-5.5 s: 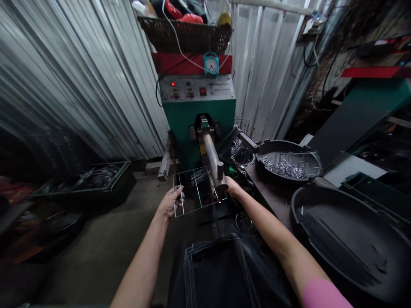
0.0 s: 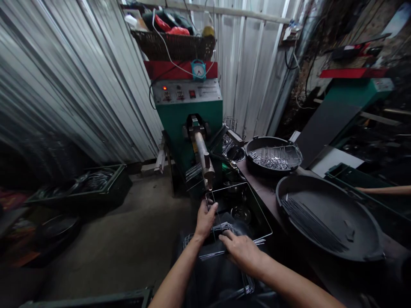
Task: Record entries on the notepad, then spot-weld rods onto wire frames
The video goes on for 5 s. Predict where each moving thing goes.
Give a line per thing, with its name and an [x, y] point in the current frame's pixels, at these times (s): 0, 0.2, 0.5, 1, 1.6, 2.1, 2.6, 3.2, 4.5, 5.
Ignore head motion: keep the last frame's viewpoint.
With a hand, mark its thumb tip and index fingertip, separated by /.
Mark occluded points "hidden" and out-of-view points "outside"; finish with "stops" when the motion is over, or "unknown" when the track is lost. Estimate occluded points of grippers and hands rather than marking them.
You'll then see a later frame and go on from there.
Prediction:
rectangular wire frame: [239, 214] [237, 212] [237, 211] [237, 211] [223, 193] [217, 174] [219, 173] [210, 186] [213, 213] [218, 223]
bunch of thin metal rods: [222, 252] [220, 247] [220, 243] [219, 242] [231, 212] [228, 185] [237, 183] [258, 211] [219, 245] [214, 257]
left hand: [217, 202]/[213, 204] [216, 199]/[212, 201] [216, 199]/[213, 201] [217, 209]/[218, 213] [209, 192]/[208, 195] [206, 172]/[202, 176] [207, 172]/[204, 173] [199, 187]/[196, 188] [198, 215]/[197, 214] [200, 223]/[201, 223]
right hand: [230, 252]/[219, 238] [227, 247]/[218, 234] [226, 247]/[217, 234] [223, 247]/[215, 233] [234, 209]/[234, 211] [226, 184]/[226, 185] [238, 184]/[237, 182] [255, 208]/[255, 205] [229, 247]/[220, 226] [226, 260]/[214, 240]

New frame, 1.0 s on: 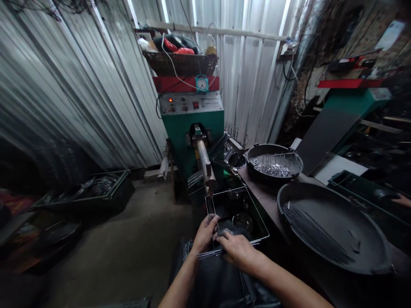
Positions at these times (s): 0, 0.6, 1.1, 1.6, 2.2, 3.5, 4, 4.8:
rectangular wire frame: [237, 218] [223, 199] [218, 181] [219, 180] [210, 193] [213, 220] [218, 230] [218, 224]
bunch of thin metal rods: [218, 250] [231, 219] [228, 191] [237, 190] [259, 219] [218, 252] [213, 266] [216, 254]
left hand: [217, 216]/[218, 219] [210, 198]/[209, 202] [207, 179]/[203, 182] [208, 179]/[205, 179] [200, 193]/[197, 194] [198, 221]/[197, 221] [200, 230]/[201, 230] [201, 224]/[201, 224]
right hand: [223, 255]/[215, 240] [234, 216]/[234, 218] [226, 190]/[227, 191] [238, 190]/[238, 189] [255, 215]/[255, 212] [229, 255]/[220, 233] [225, 269]/[213, 248] [224, 260]/[214, 241]

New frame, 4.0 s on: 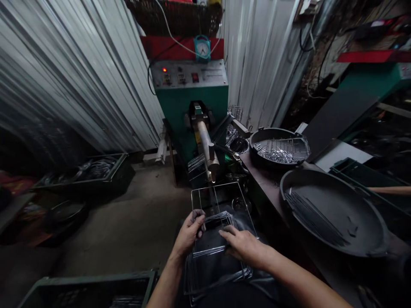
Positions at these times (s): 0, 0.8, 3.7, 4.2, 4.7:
bunch of thin metal rods: [217, 249] [220, 239] hidden hidden hidden
right hand: [229, 252]/[217, 232] [228, 244]/[218, 227] [249, 211]/[247, 207] [245, 213]/[241, 206] [238, 234]/[233, 212]

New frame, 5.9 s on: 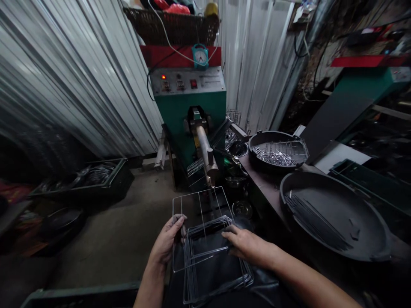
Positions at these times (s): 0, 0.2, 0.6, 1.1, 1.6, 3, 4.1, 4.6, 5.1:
rectangular wire frame: [202, 225] [202, 226] [204, 227] [203, 226] [200, 205] [197, 181] hidden hidden hidden
bunch of thin metal rods: [218, 251] [219, 250] [220, 249] [220, 245] [236, 208] hidden hidden [248, 199] [239, 215]
stack of wire frames: [216, 261] [216, 261] [216, 261] [216, 261] [216, 261] [216, 261] [212, 239] [215, 256] [224, 266]
left hand: [185, 218]/[185, 219] [185, 219]/[186, 220] [186, 219]/[186, 220] [186, 218]/[187, 219] [184, 202]/[184, 203] [182, 175]/[182, 178] [194, 233]/[190, 224] [191, 233]/[185, 224] [201, 241]/[202, 230]
right hand: [231, 253]/[220, 236] [232, 253]/[221, 236] [233, 253]/[222, 235] [232, 252]/[221, 236] [231, 210]/[228, 197] [213, 172]/[213, 175] unknown

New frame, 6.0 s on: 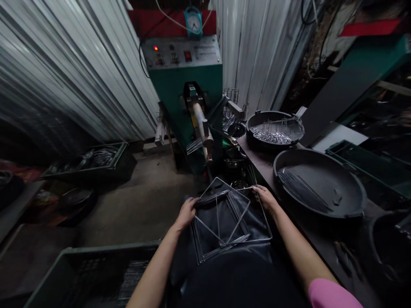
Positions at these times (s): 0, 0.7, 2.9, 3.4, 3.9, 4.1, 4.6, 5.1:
rectangular wire frame: [243, 216] [263, 196] hidden hidden [215, 221] [206, 227] [218, 191] [228, 186]
bunch of thin metal rods: [254, 190] [289, 180] hidden [245, 181] [249, 192] [250, 197] [217, 214] [208, 220]
left hand: [192, 209]/[202, 199] [202, 206]/[208, 199] unknown
right hand: [251, 187]/[250, 188] [286, 173]/[284, 176] unknown

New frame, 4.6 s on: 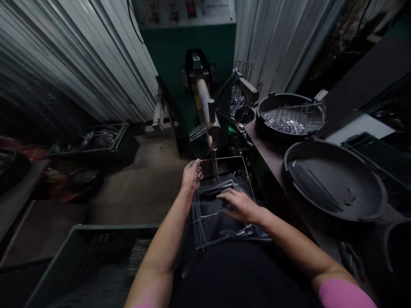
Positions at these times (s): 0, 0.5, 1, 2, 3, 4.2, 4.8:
rectangular wire frame: [223, 185] [235, 181] [241, 180] [240, 174] [225, 171] [222, 177] [222, 178]
bunch of thin metal rods: [222, 211] [211, 215] [213, 212] [213, 203] [266, 175] [215, 206] [217, 202]
left hand: [201, 158]/[200, 163] [207, 155]/[208, 160] [221, 170]/[215, 165] [221, 162]/[214, 161] [210, 168]/[210, 170] [203, 176]/[205, 179] [204, 173]/[205, 176]
right hand: [225, 209]/[218, 197] [224, 214]/[214, 201] [226, 211]/[218, 199] [222, 203]/[216, 192] [262, 181]/[260, 177] [227, 208]/[220, 193] [227, 203]/[220, 189]

